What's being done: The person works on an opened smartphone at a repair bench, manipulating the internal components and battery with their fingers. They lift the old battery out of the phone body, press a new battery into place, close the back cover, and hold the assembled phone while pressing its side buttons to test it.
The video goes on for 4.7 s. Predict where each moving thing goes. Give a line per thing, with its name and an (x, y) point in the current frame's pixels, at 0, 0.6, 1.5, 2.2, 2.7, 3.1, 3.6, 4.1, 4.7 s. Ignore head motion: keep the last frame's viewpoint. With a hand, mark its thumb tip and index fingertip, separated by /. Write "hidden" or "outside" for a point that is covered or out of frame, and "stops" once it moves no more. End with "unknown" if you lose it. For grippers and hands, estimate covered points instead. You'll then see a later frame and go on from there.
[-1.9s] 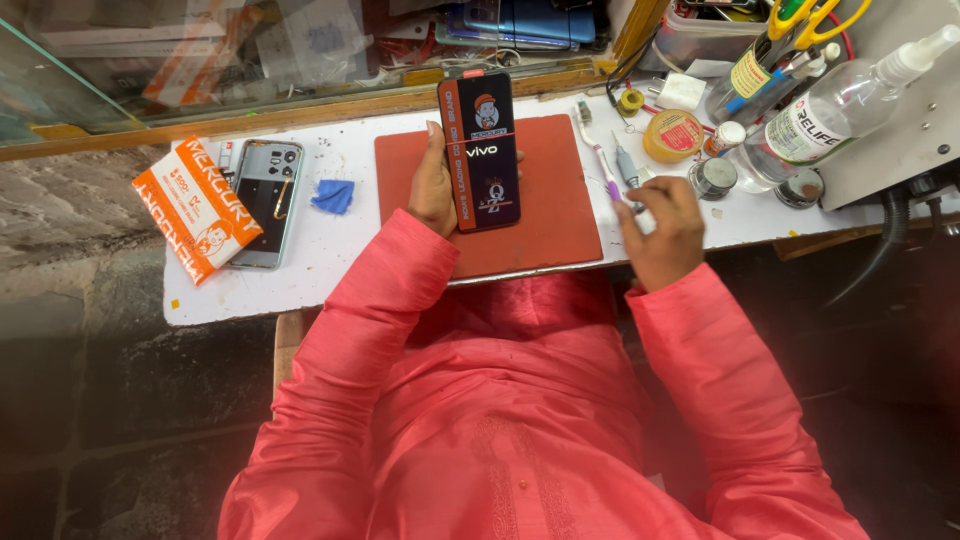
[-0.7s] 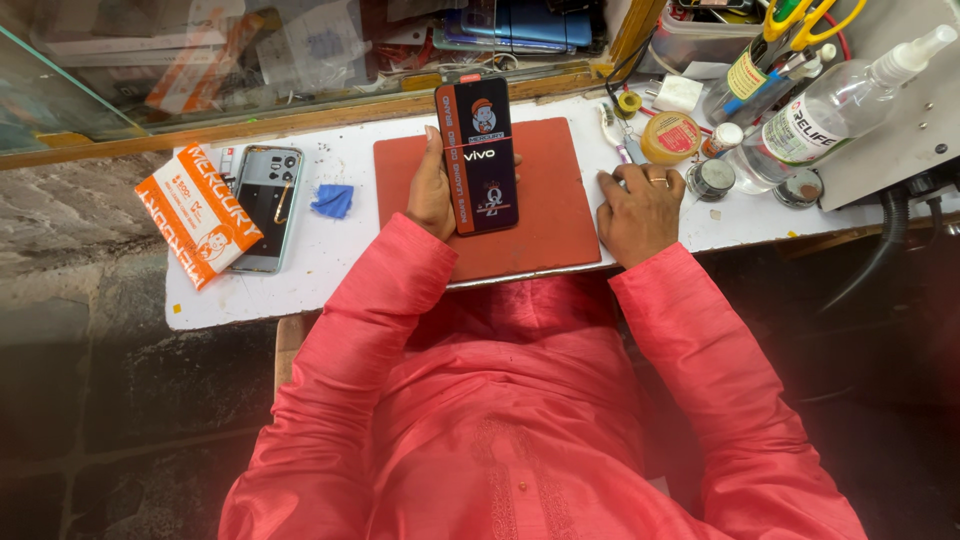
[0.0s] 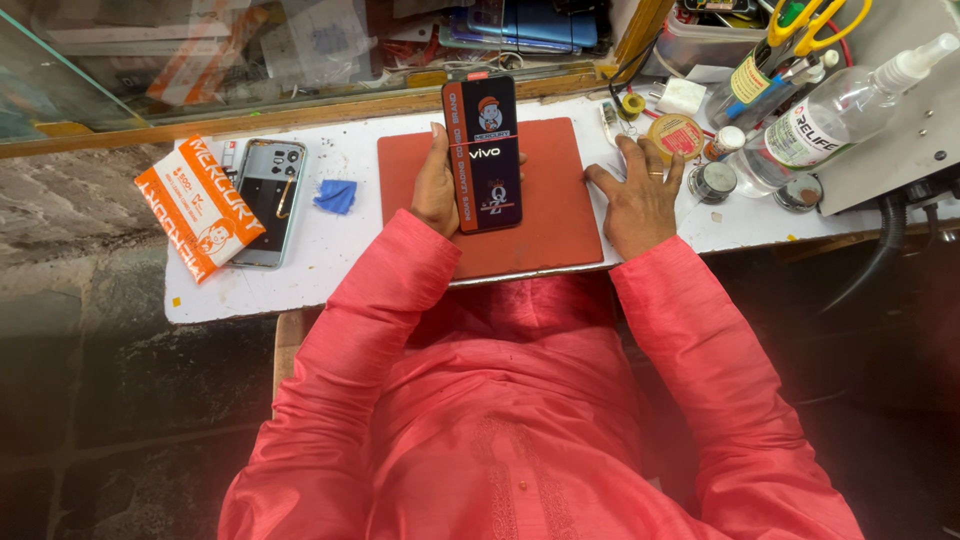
purple and white toothbrush: (617, 137) (629, 165) stops
right hand: (614, 189)/(588, 174) (557, 243)/(566, 219) (553, 248)/(556, 224) stops

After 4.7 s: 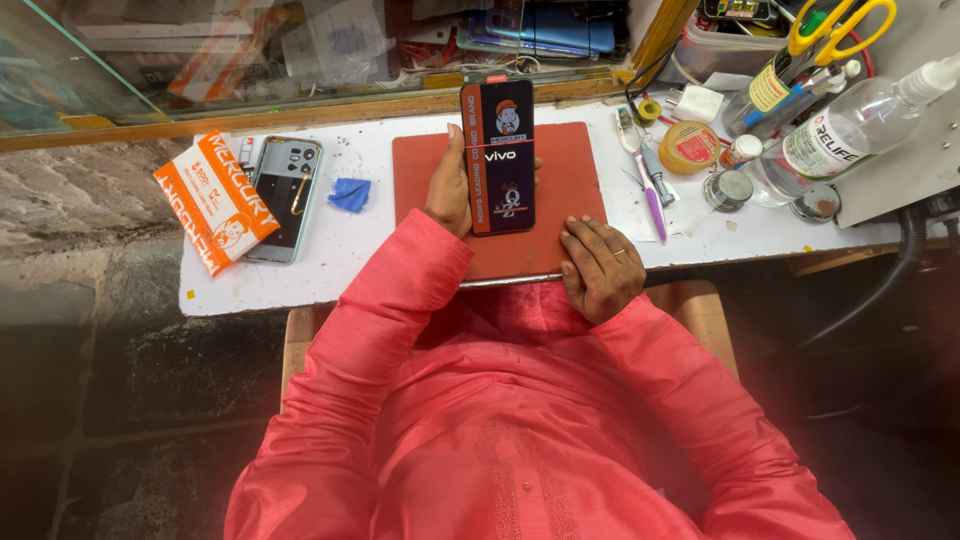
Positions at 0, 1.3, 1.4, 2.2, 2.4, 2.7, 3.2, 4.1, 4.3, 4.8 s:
right hand: (565, 255)/(567, 232) (549, 276)/(559, 240) (545, 288)/(555, 249) (564, 334)/(555, 310) (564, 338)/(554, 303) (572, 327)/(568, 286) (552, 333)/(561, 327) (696, 519)/outside (612, 381)/(660, 399) (534, 178)/(545, 133)

